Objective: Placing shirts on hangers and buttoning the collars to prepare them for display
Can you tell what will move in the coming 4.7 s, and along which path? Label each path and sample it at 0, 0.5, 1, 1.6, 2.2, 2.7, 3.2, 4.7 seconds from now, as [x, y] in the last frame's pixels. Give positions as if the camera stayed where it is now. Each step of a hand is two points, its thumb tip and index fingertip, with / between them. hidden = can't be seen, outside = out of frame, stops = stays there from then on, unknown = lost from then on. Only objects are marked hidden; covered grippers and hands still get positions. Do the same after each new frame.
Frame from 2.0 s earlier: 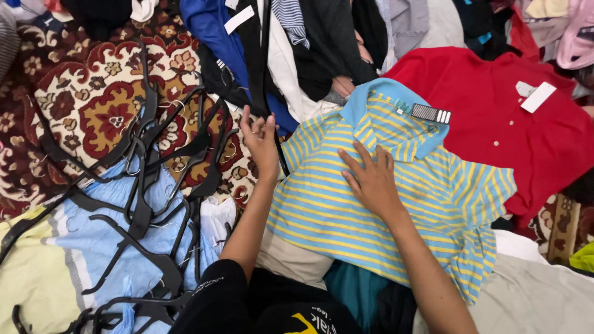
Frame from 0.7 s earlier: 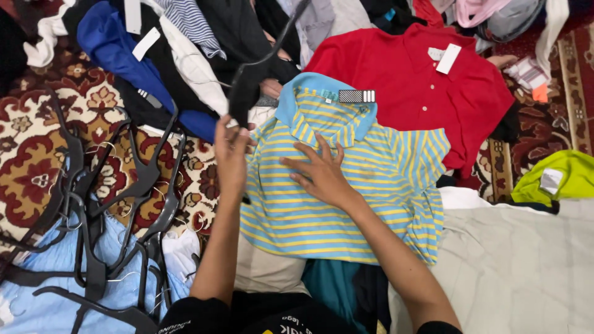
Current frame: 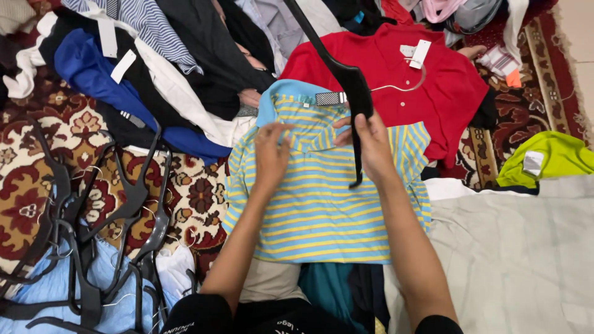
black plastic hanger: [351, 82] [376, 93] [349, 104] [319, 124] [278, 102] [265, 110] [268, 108] [290, 97]
blue and yellow striped polo shirt: [323, 184] [323, 182] [323, 187] [312, 187] [312, 185] [302, 188] [302, 185] [310, 181]
left hand: [289, 138]/[294, 126] [271, 114]/[272, 99] [283, 124]/[281, 94] [306, 129]/[292, 98] [263, 115]/[253, 117] [251, 116]/[240, 112] [253, 116]/[240, 110] [299, 158]/[308, 160]
right hand: [360, 114]/[350, 106] [401, 107]/[406, 99] [368, 114]/[376, 106] [323, 132]/[329, 124] [334, 136]/[334, 129] [365, 130]/[358, 125] [372, 120]/[361, 117] [311, 159]/[316, 154]

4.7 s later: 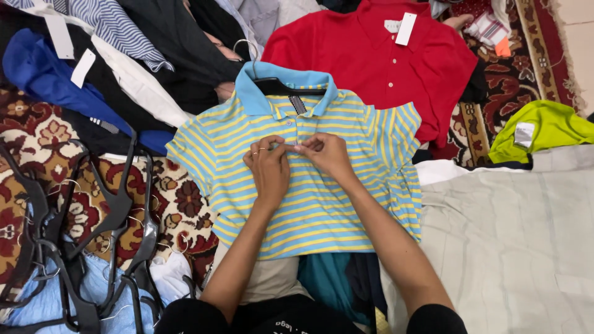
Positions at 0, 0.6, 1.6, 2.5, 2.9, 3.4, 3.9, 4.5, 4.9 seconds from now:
left hand: [284, 152]/[294, 153] [297, 145]/[294, 144] [290, 142]/[290, 144] [286, 142]/[286, 142] [296, 145]/[292, 146] [290, 126]/[285, 125] [295, 124]/[291, 127] [292, 126]/[290, 126] [286, 126]/[285, 129]
right hand: [297, 151]/[302, 145] [305, 144]/[304, 141] [300, 143]/[298, 143] [290, 150]/[294, 144] [304, 136]/[308, 132] [299, 130]/[303, 129] [298, 131]/[300, 126] [291, 131]/[295, 128] [292, 133]/[293, 130]

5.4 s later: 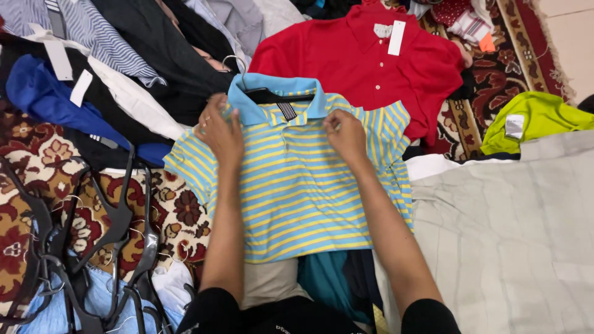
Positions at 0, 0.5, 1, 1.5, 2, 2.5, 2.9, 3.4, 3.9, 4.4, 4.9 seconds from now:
black plastic hanger: [263, 96] [299, 115] [311, 97] [302, 101] [298, 126] [295, 140] stops
blue and yellow striped polo shirt: [292, 176] [297, 183] [302, 183] [304, 184] [307, 190] stops
left hand: [237, 109]/[220, 99] [263, 128]/[252, 117] [249, 124]/[227, 113] [251, 119]/[235, 112] [263, 123]/[243, 91] [276, 134]/[275, 111] [276, 128]/[276, 118] [289, 136]/[280, 121] [295, 136]/[296, 131] [276, 128]/[276, 121] [246, 126]/[260, 119]
right hand: [325, 125]/[326, 124] [304, 124]/[307, 109] [335, 107]/[343, 99] [352, 127]/[354, 102] [338, 132]/[337, 114] [324, 144]/[324, 118] [319, 129]/[316, 119] [321, 127]/[316, 113] [304, 135]/[307, 131] [313, 125]/[316, 121] [343, 161]/[344, 125]

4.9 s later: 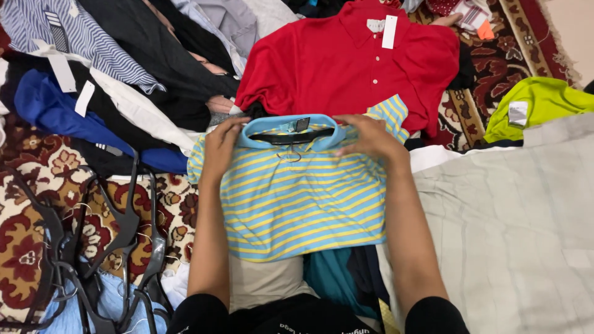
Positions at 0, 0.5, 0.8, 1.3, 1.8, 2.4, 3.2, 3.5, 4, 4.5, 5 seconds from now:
black plastic hanger: [291, 138] [291, 136] [291, 135] [278, 69] [277, 72] [277, 74] [346, 20] [393, 1] [369, 11] [359, 22] [367, 21]
blue and yellow striped polo shirt: [301, 190] [297, 188] [297, 187] [295, 168] [295, 162] [294, 162] [312, 132] [328, 113] [271, 123] [287, 113] [289, 117]
left hand: [237, 126]/[250, 117] [232, 144]/[232, 136] [224, 144]/[226, 135] [204, 112]/[200, 107] [218, 111]/[210, 89] [230, 102]/[215, 100] [262, 139]/[233, 127] [257, 188]/[255, 189] [128, 166]/[145, 160] [234, 177]/[223, 172] [223, 167]/[212, 162]
right hand: [336, 156]/[336, 119] [355, 134]/[354, 124] [364, 131]/[363, 122] [373, 85]/[380, 73] [341, 130]/[342, 107] [350, 98]/[357, 72] [414, 81]/[419, 73] [437, 82]/[441, 77] [412, 86]/[416, 79] [401, 88]/[404, 84] [409, 87]/[415, 83]

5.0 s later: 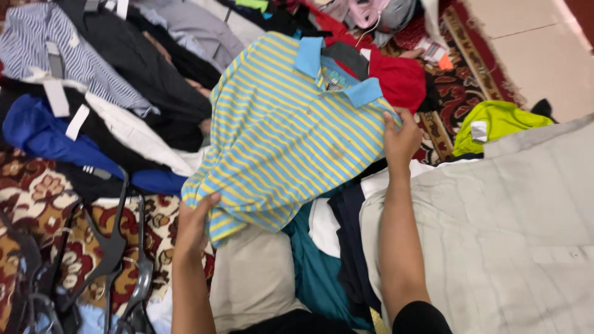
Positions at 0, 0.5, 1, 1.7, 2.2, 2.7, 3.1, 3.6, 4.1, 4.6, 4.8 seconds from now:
black plastic hanger: [347, 57] [466, 81] outside outside hidden hidden hidden hidden hidden hidden hidden
blue and yellow striped polo shirt: [283, 139] [347, 158] [486, 232] [550, 238] [546, 236] [536, 231] [521, 241] [511, 245] [520, 233] stops
left hand: [224, 185]/[212, 181] [277, 214]/[275, 187] [396, 271]/[391, 229] [412, 219]/[411, 191] [404, 217]/[409, 203] [406, 216]/[410, 201] [389, 195]/[401, 187] [395, 199]/[410, 192] [427, 245]/[440, 229] [362, 193]/[369, 182] [303, 153]/[303, 141]
right hand: [387, 112]/[392, 109] [506, 158]/[512, 155] outside [555, 270]/[571, 263] [464, 313]/[482, 320] [481, 293]/[483, 280] outside outside [423, 265]/[452, 246] [378, 187]/[391, 165] [367, 148]/[375, 135]

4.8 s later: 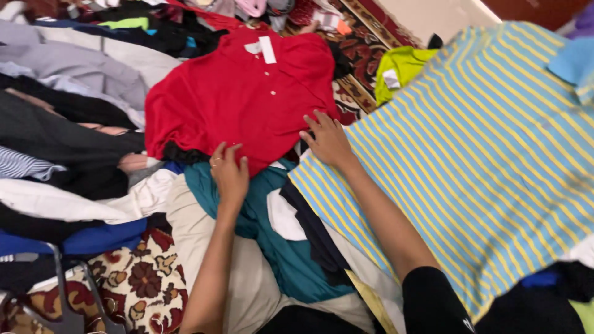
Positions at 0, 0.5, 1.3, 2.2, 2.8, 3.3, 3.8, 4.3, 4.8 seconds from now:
red polo shirt: [243, 104] [243, 104] [238, 99] [243, 98] [242, 96] [242, 94] [241, 92] [241, 98] [215, 162]
left hand: [243, 159]/[239, 147] [223, 142]/[216, 158] [221, 142]/[208, 143] [217, 142]/[213, 142] [216, 143]/[212, 143] [220, 149]/[192, 153] [201, 141]/[199, 145] [180, 136]/[199, 136] [88, 231]/[88, 222]
right hand: [300, 133]/[305, 117] [307, 93]/[318, 91] [322, 91]/[330, 95] [335, 75]/[330, 78] [323, 68]/[332, 74] [339, 60]/[346, 63] [340, 70]/[343, 67] [327, 67]/[330, 68] [336, 104]/[335, 74]

